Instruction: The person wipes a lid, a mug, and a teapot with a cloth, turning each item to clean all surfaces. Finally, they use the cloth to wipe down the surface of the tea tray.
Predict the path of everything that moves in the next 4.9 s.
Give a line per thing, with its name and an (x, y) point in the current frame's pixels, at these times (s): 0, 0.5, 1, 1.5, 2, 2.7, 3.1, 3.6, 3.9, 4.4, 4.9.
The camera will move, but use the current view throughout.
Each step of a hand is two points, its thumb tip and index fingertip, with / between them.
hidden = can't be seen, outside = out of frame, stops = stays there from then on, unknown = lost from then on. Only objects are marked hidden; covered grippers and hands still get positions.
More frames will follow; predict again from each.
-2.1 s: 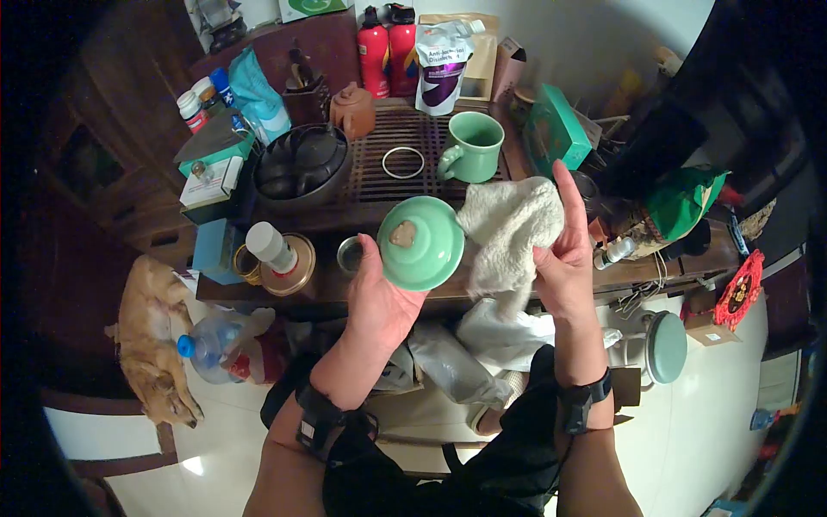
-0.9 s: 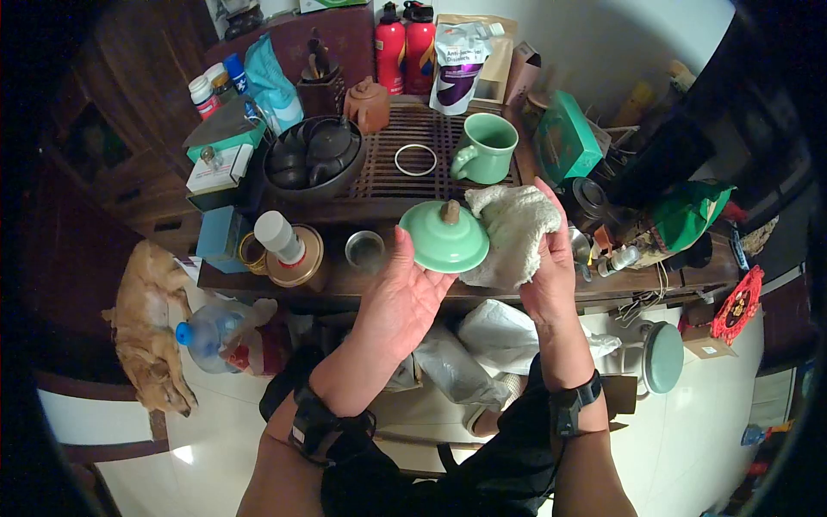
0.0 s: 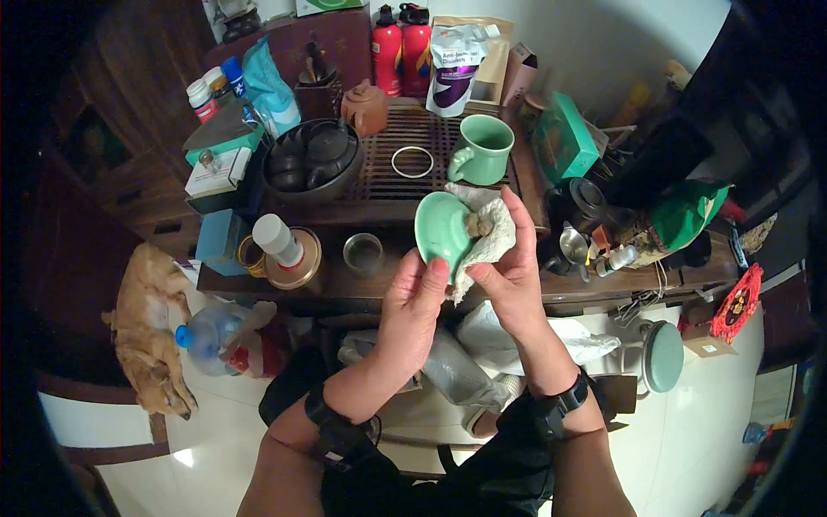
green ceramic lid with brown knob: (447, 233) (471, 302) (486, 262) (477, 283) (465, 255) (420, 216) (429, 216) (436, 216) (437, 213) (476, 316) (488, 267)
white cloth with green edge: (490, 234) (496, 254) (521, 250) (519, 258) (546, 269) (464, 260) (533, 298) (544, 281) (531, 256) (497, 289) (525, 270)
left hand: (438, 259)/(450, 241) (455, 266)/(477, 274) (463, 278)/(476, 255) (448, 268)/(466, 256) (418, 242)/(444, 227) (383, 230)/(402, 212) (379, 225)/(396, 209) (378, 227)/(402, 204) (382, 232)/(406, 205) (454, 285)/(473, 278) (458, 278)/(476, 264)
right hand: (466, 266)/(507, 189) (483, 256)/(484, 217) (517, 233)/(523, 199) (500, 242)/(507, 215) (617, 229)/(564, 188) (436, 306)/(430, 257) (552, 325)/(558, 188) (572, 262)/(581, 246) (568, 226)/(562, 212) (480, 266)/(472, 248) (514, 234)/(509, 218)

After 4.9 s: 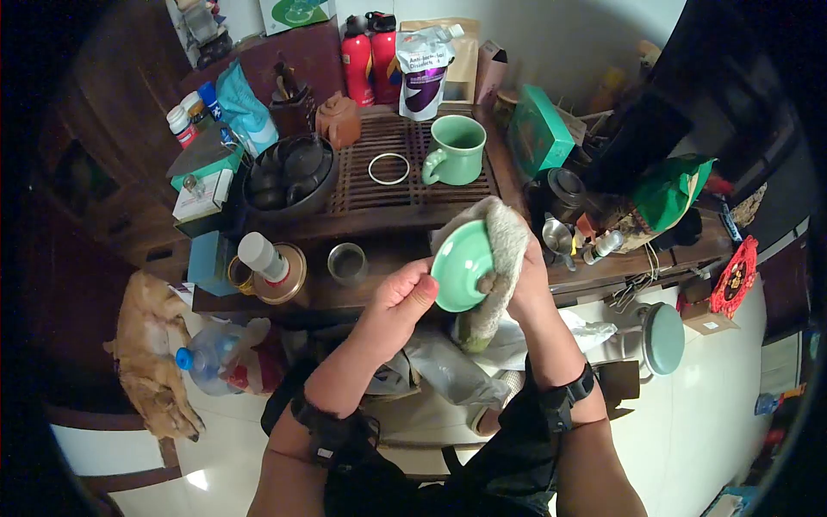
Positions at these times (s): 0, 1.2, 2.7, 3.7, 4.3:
green ceramic lid with brown knob: (464, 266) (458, 275) (383, 200) stops
green ceramic mug: (456, 150) (456, 150) (456, 150) (470, 155) (486, 232)
white cloth with green edge: (501, 265) (493, 265) (562, 229) (576, 228) (542, 239)
left hand: (434, 279)/(453, 264) (436, 281)/(454, 271) (375, 199)/(372, 196) (462, 180)/(464, 183) (398, 244)/(429, 264)
right hand: (487, 230)/(482, 215) (473, 242)/(465, 226) (572, 202)/(553, 189) (586, 199)/(568, 187) (529, 208)/(514, 182)

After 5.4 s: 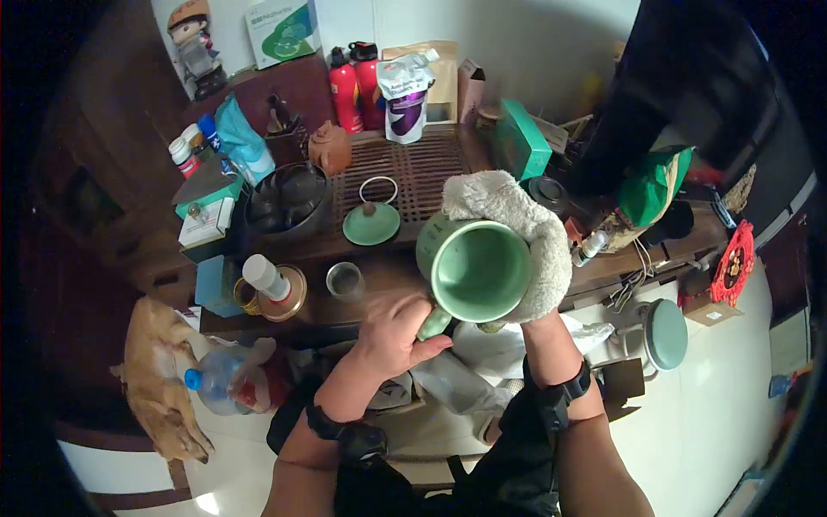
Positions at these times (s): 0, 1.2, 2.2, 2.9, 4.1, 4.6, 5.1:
green ceramic mug: (473, 268) (470, 294) (473, 283) (431, 244) (420, 239) (451, 270) (467, 314)
white cloth with green edge: (527, 229) (510, 265) (527, 288) (446, 256) (462, 244) (502, 295) (523, 312)
left hand: (460, 341)/(426, 316) (393, 275)/(409, 290) (380, 264)/(382, 303) (383, 259)/(390, 293) (389, 263)/(406, 277) (432, 304)/(431, 311) (383, 268)/(379, 309)
right hand: (504, 247)/(500, 215) (479, 237)/(450, 237) (466, 286)/(462, 238) (438, 283)/(467, 217) (424, 292)/(471, 223) (472, 282)/(499, 214) (455, 322)/(439, 263)

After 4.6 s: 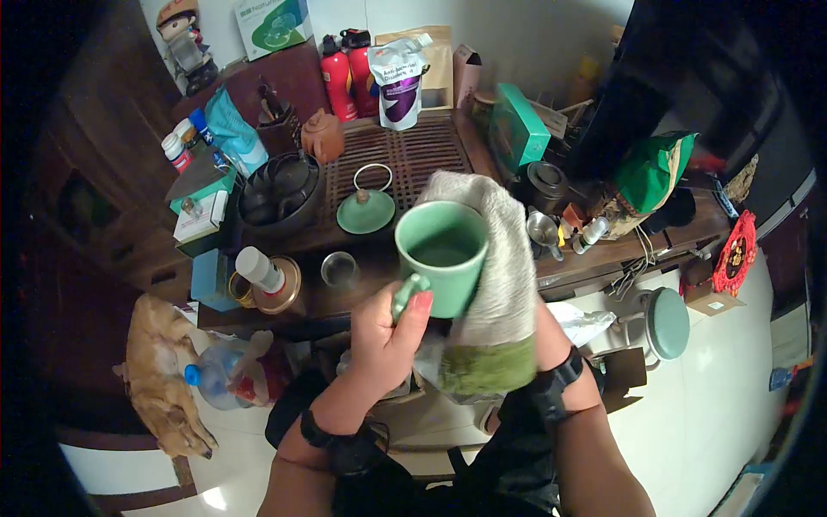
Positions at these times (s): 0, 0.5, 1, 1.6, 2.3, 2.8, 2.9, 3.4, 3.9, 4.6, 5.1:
green ceramic mug: (442, 258) (456, 305) (446, 296) (418, 248) (462, 249) (424, 290) (414, 274) (417, 299) (439, 289) (438, 286) (435, 278)
white cloth with green edge: (498, 284) (520, 302) (522, 297) (492, 301) (512, 303) (499, 308) (492, 294) (463, 286) (479, 250) (485, 251) (469, 259)
left hand: (426, 294)/(425, 301) (375, 257)/(372, 300) (359, 247)/(377, 287) (335, 233)/(350, 274) (444, 355)/(419, 281) (430, 340)/(412, 238) (430, 327)/(401, 233) (432, 312)/(410, 243) (443, 333)/(419, 247) (445, 335)/(415, 233) (466, 323)/(412, 236)
right hand: (466, 271)/(494, 199) (448, 314)/(431, 251) (450, 277)/(436, 223) (443, 277)/(455, 220) (446, 304)/(467, 228) (435, 310)/(433, 253) (443, 268)/(431, 236) (467, 279)/(435, 261) (478, 235)/(458, 226) (499, 265)/(484, 259) (454, 263)/(465, 247)

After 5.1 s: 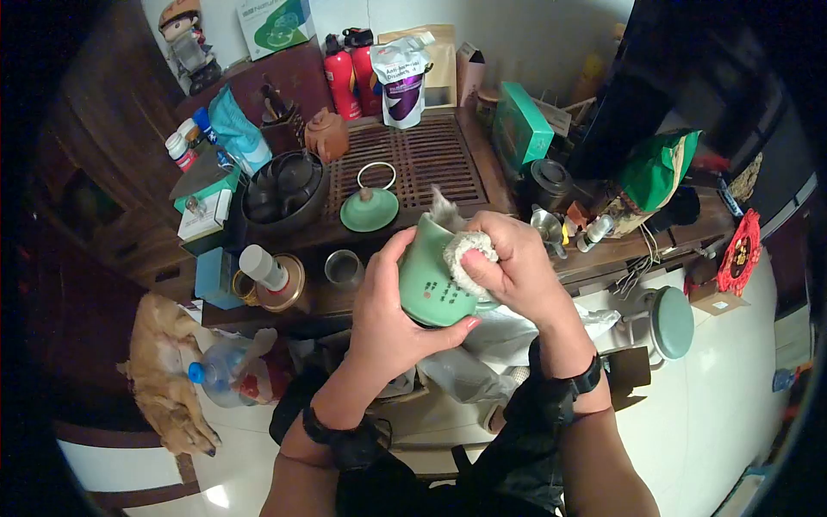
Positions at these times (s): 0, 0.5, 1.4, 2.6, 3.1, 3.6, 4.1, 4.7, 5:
green ceramic mug: (437, 275) (450, 295) (396, 244) (392, 246) (388, 250) (378, 240) (398, 246) (365, 235) (362, 237)
white cloth with green edge: (470, 256) (505, 281) (533, 209) (459, 253) (529, 256) (459, 256) (483, 282) (434, 306) (459, 249)
left hand: (468, 320)/(414, 233) (437, 328)/(437, 246) (414, 301)/(343, 210) (427, 295)/(340, 218) (425, 313)/(329, 217) (428, 292)/(322, 217) (424, 289)/(345, 225) (393, 285)/(309, 221) (414, 290)/(301, 223)
right hand: (456, 259)/(467, 244) (513, 291)/(477, 254) (563, 184)/(528, 162) (457, 247)/(469, 201) (553, 194)/(529, 179) (458, 233)/(453, 205) (462, 250)/(475, 208) (438, 276)/(428, 261) (433, 255)/(470, 183)

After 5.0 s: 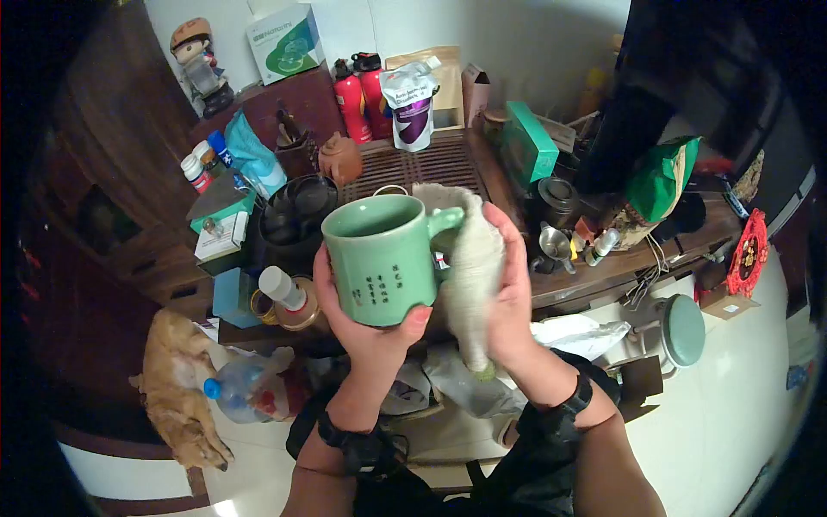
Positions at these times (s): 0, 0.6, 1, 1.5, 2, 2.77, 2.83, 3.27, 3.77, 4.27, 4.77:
green ceramic mug: (381, 260) (436, 280) (449, 303) (451, 314) (405, 284) (421, 288) stops
white cloth with green edge: (472, 269) (517, 285) (536, 287) (537, 291) (540, 255) (505, 284) (501, 285) (495, 279) stops
left hand: (431, 309)/(323, 247) (459, 363)/(393, 231) (482, 352)/(419, 254) (479, 358)/(430, 260) (406, 320)/(391, 243) (430, 320)/(412, 253) (419, 314)/(408, 253) (392, 286)/(406, 251) stops
right hand: (447, 275)/(480, 207) (496, 255)/(506, 234) (525, 243)/(509, 229) (534, 326)/(521, 316) (541, 313)/(527, 303) (498, 238)/(479, 223) (502, 234)/(479, 223) (498, 237)/(480, 221) (498, 239)/(478, 222) (501, 235)/(477, 223) (506, 234)/(481, 224)

